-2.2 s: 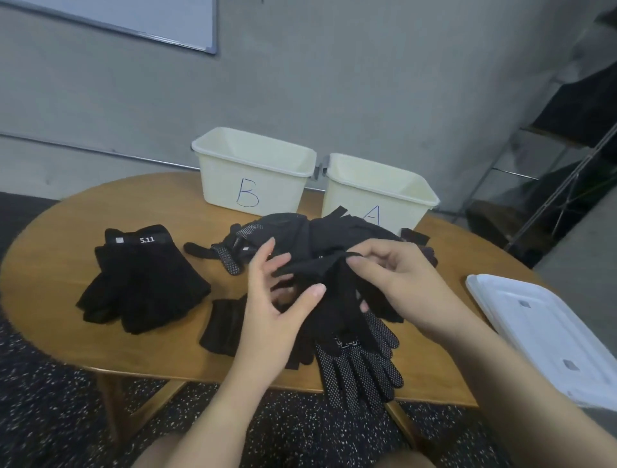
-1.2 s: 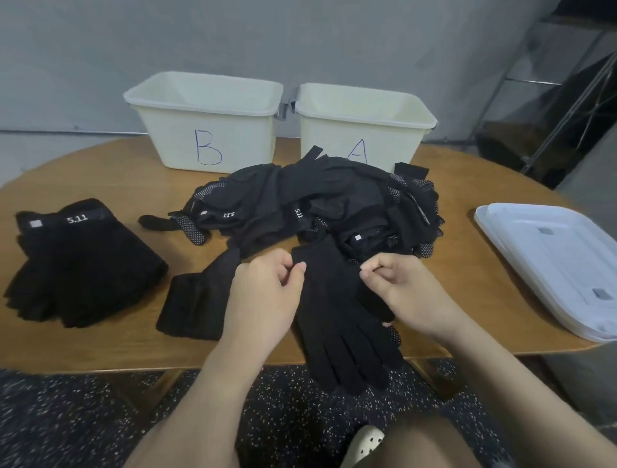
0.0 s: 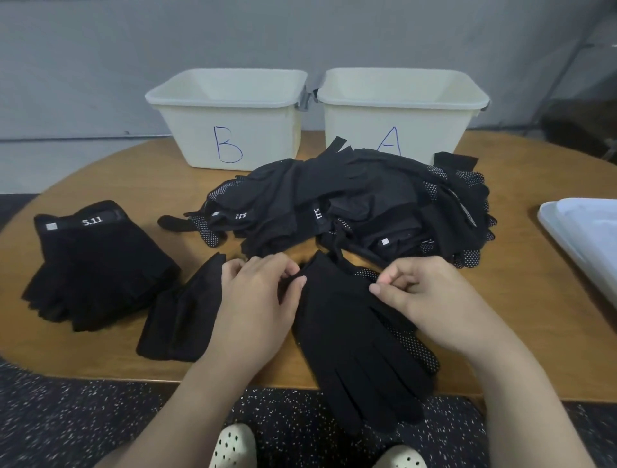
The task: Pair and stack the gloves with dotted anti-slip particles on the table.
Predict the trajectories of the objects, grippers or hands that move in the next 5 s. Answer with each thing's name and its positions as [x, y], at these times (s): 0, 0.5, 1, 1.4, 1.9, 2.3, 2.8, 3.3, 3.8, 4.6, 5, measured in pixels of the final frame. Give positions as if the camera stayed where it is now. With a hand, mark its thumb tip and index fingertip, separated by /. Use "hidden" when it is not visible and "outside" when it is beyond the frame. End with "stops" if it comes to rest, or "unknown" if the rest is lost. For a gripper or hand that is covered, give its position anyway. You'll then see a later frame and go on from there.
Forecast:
black dotted full-finger glove: [357, 338] [361, 334] [359, 334] [363, 338] [310, 309] [314, 311] [328, 319] [318, 307] [354, 325] [367, 324] [366, 342]
left hand: [301, 278]/[297, 280] [300, 277]/[301, 272] [306, 273]/[299, 278] [312, 268]/[305, 271] [301, 263]/[291, 268] [298, 262]/[291, 265] [307, 271]/[292, 259] [302, 253]/[292, 255] [322, 314]/[339, 292] [371, 344]/[360, 327] [352, 333]/[352, 293]
right hand: [369, 283]/[380, 297] [377, 283]/[382, 289] [397, 295]/[394, 288] [406, 308]/[401, 298] [312, 309]/[314, 272] [313, 336]/[345, 272] [323, 342]/[372, 297] [345, 333]/[350, 273] [341, 352]/[347, 277] [346, 366]/[363, 265] [353, 383]/[356, 278]

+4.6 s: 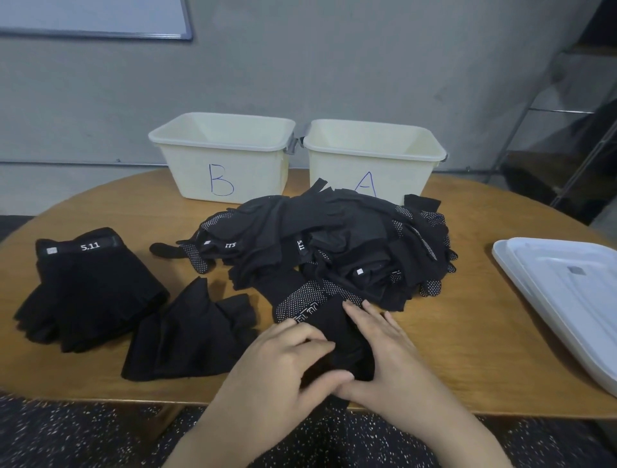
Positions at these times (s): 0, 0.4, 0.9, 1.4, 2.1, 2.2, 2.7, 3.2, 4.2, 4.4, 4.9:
black dotted full-finger glove: [339, 343] [339, 358] [317, 354] [318, 353] [367, 357] [392, 360] [478, 349] [483, 333] [490, 338] stops
left hand: [343, 363]/[335, 349] [327, 353]/[329, 318] [296, 343]/[299, 332] [305, 332]/[295, 317] [359, 334]/[361, 323] [379, 331]/[383, 316] [457, 326]/[440, 302] [480, 357]/[479, 337] [281, 301]/[288, 265] [243, 291]/[253, 264] [203, 280]/[213, 261]
right hand: [321, 383]/[339, 292] [327, 399]/[332, 304] [332, 341]/[323, 297] [331, 345]/[328, 296] [382, 340]/[374, 317] [409, 344]/[404, 336] [489, 320]/[500, 318] [496, 314]/[515, 293] [363, 289]/[363, 261] [287, 270]/[287, 245] [229, 239]/[231, 224]

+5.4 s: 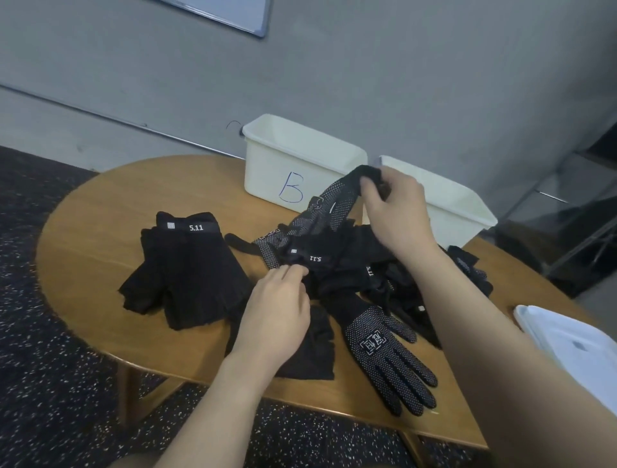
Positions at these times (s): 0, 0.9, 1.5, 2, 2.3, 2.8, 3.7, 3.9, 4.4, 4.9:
black dotted full-finger glove with white logo: [333, 205] [450, 261] [452, 313] [431, 324] [469, 340] [453, 360] [413, 366] [409, 363] [423, 372] [402, 369]
left hand: [299, 283]/[307, 269] [403, 283]/[383, 249] [405, 285]/[409, 280] [353, 297]/[361, 300] [378, 302]/[394, 302] [393, 302]/[395, 309] [361, 304]/[356, 303] [358, 306]/[349, 299] [360, 318]/[353, 307] [375, 334]/[364, 298]
right hand: [366, 180]/[363, 196] [458, 219]/[461, 245] [440, 285]/[419, 300] [428, 300]/[413, 287] [439, 308]/[426, 292] [421, 340]/[411, 321] [403, 331]/[406, 340] [403, 332]/[404, 335] [412, 334]/[409, 325] [385, 358]/[381, 316]

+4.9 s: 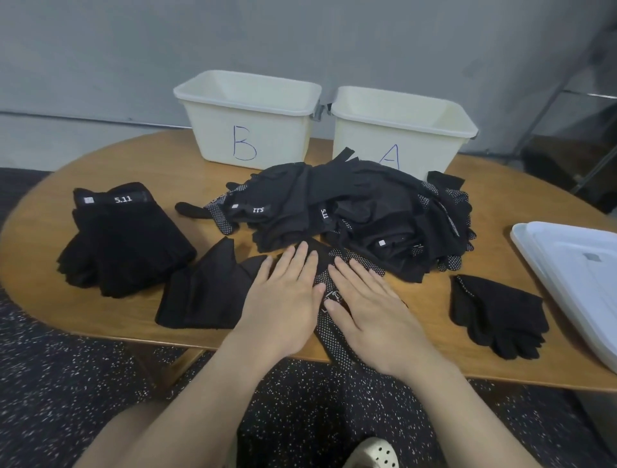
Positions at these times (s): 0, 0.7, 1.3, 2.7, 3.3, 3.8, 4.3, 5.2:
black fingerless 5.11 glove: [265, 203] [265, 203] [252, 198] [314, 141] [369, 174] [316, 197] [266, 238] [221, 260]
left hand: [321, 275]/[314, 241] [252, 279]/[255, 249] [257, 268]/[258, 246] [273, 218]/[244, 169] [298, 212]/[285, 193] [236, 222]/[254, 212] [199, 240]/[217, 228] [193, 246]/[206, 230]
right hand: [329, 297]/[331, 257] [302, 247]/[304, 235] [248, 205]/[257, 199] [329, 76]/[357, 115] [412, 109]/[399, 145] [367, 158]/[343, 185] [308, 209]/[278, 213] [274, 235]/[271, 226]

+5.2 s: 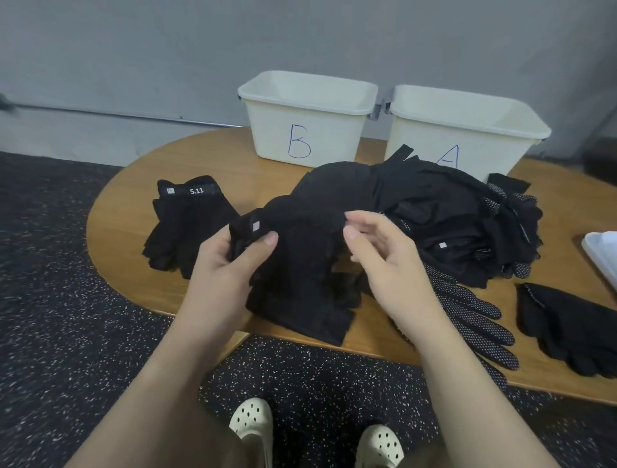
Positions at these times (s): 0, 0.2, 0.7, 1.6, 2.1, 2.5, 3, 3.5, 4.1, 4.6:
black fingerless 5.11 glove: [294, 253] [292, 259] [303, 282] [301, 288] [282, 288] [281, 288] [285, 300] [289, 300] [278, 248] [282, 246]
black fingerless glove: [307, 314] [307, 314] hidden hidden hidden hidden hidden hidden hidden [258, 167]
left hand: [270, 238]/[281, 223] [266, 248]/[279, 228] [271, 256]/[267, 242] [269, 264]/[258, 234] [270, 264]/[261, 232] [269, 267]/[257, 248] [275, 283]/[270, 274] [284, 273]/[263, 272] [267, 236]/[262, 222] [263, 233]/[234, 194]
right hand: [344, 232]/[340, 223] [336, 236]/[317, 238] [335, 270]/[331, 274] [334, 282]/[344, 264] [289, 291]/[290, 250] [288, 301]/[292, 251] [292, 313]/[289, 257] [297, 323]/[293, 249] [296, 279]/[291, 224] [295, 212]/[279, 206]

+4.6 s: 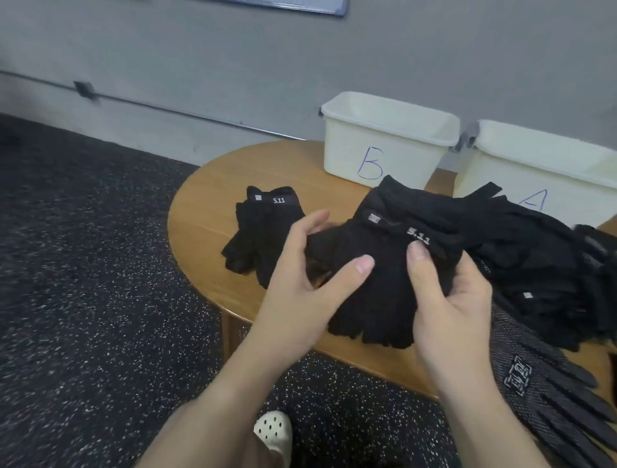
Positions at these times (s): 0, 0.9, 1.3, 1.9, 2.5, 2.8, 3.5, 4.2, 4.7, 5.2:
black fingerless 5.11 glove: [386, 275] [280, 216] [278, 229] [274, 233] stops
black dotted full-finger glove: [404, 218] [404, 218] [404, 218] [404, 218] [404, 218] [404, 218] [404, 218] [424, 208] [439, 231] [434, 271]
left hand: [372, 259]/[335, 214] [257, 229]/[233, 224] [255, 233]/[225, 228] [253, 224]/[240, 195] [249, 226]/[237, 200] [250, 228]/[242, 198] [380, 266]/[395, 219] [425, 244]/[403, 210] [378, 242]/[398, 216] [414, 272]/[428, 250]
right hand: [414, 244]/[403, 237] [286, 168]/[280, 181] [280, 187]/[287, 203] [274, 197]/[284, 178] [260, 216]/[257, 185] [262, 223]/[264, 192] [402, 239]/[416, 204] [455, 189]/[454, 204] [501, 198]/[488, 241] [481, 224]/[439, 243]

